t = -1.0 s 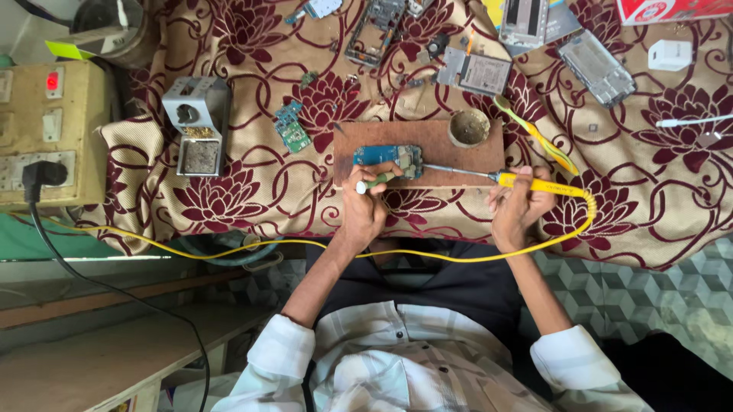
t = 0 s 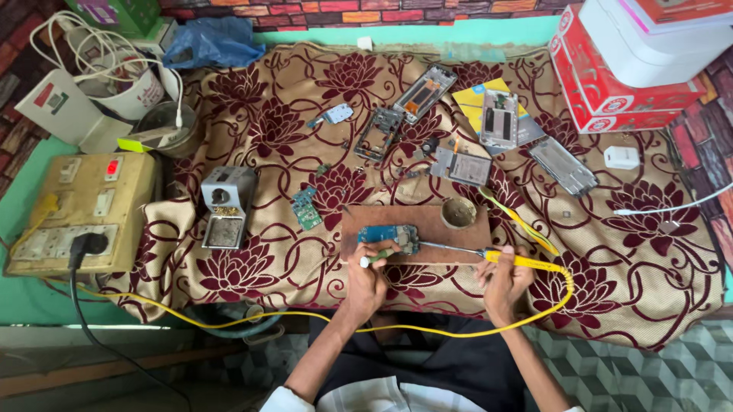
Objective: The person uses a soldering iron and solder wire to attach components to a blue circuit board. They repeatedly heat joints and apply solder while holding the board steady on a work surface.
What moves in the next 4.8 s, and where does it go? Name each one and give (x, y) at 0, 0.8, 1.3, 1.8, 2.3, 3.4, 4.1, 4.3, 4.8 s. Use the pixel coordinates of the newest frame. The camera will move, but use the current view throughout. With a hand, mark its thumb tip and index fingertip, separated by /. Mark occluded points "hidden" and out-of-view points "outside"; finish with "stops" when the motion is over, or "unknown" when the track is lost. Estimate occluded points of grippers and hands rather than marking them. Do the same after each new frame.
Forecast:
yellow soldering iron: (496, 256) (523, 250) (514, 228) (507, 229) (504, 244) (487, 244) stops
green screwdriver with white cap: (379, 256) (373, 253) (375, 249) (370, 245) (368, 243) (373, 240) (356, 230) (366, 230) (363, 233)
left hand: (374, 260)/(375, 255) (375, 249)/(370, 249) (375, 249)/(370, 246) (369, 245)/(364, 241) (369, 244)/(363, 239) (367, 236)/(368, 231) (356, 230)/(357, 227) (361, 231)/(359, 223) (362, 233)/(360, 227)
right hand: (507, 248)/(493, 252) (548, 244)/(524, 244) (525, 219)/(522, 228) (517, 221)/(518, 228) (525, 235)/(509, 237) (503, 235)/(487, 240) (500, 233)/(487, 239) stops

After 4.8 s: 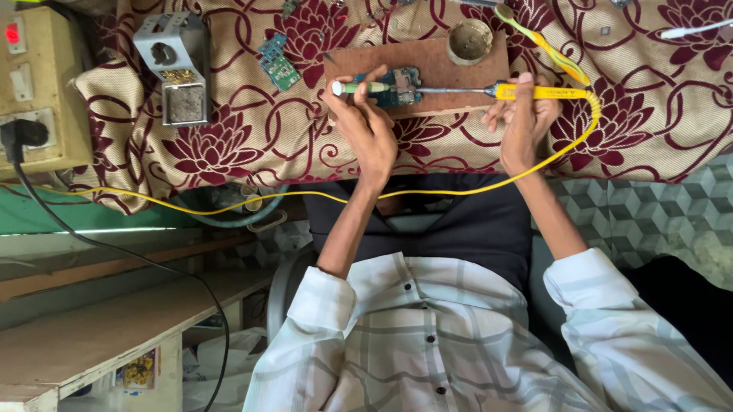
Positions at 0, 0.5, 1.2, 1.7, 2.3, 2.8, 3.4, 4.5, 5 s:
yellow soldering iron: (507, 92) (504, 92) (509, 92) (520, 91) (515, 78) (509, 83) (496, 62) (483, 53) (482, 50)
left hand: (359, 89)/(355, 81) (359, 87)/(353, 82) (358, 95)/(351, 87) (359, 89)/(353, 84) (361, 113)/(356, 87) (363, 108)/(357, 83) (365, 112)/(361, 89) (366, 112)/(360, 89) (357, 105)/(351, 81)
right hand: (527, 77)/(511, 89) (520, 76)/(511, 96) (533, 75)/(512, 87) (548, 76)/(524, 87) (535, 80)/(521, 71) (538, 65)/(519, 77) (517, 37)/(513, 59) (499, 37)/(521, 34) unknown

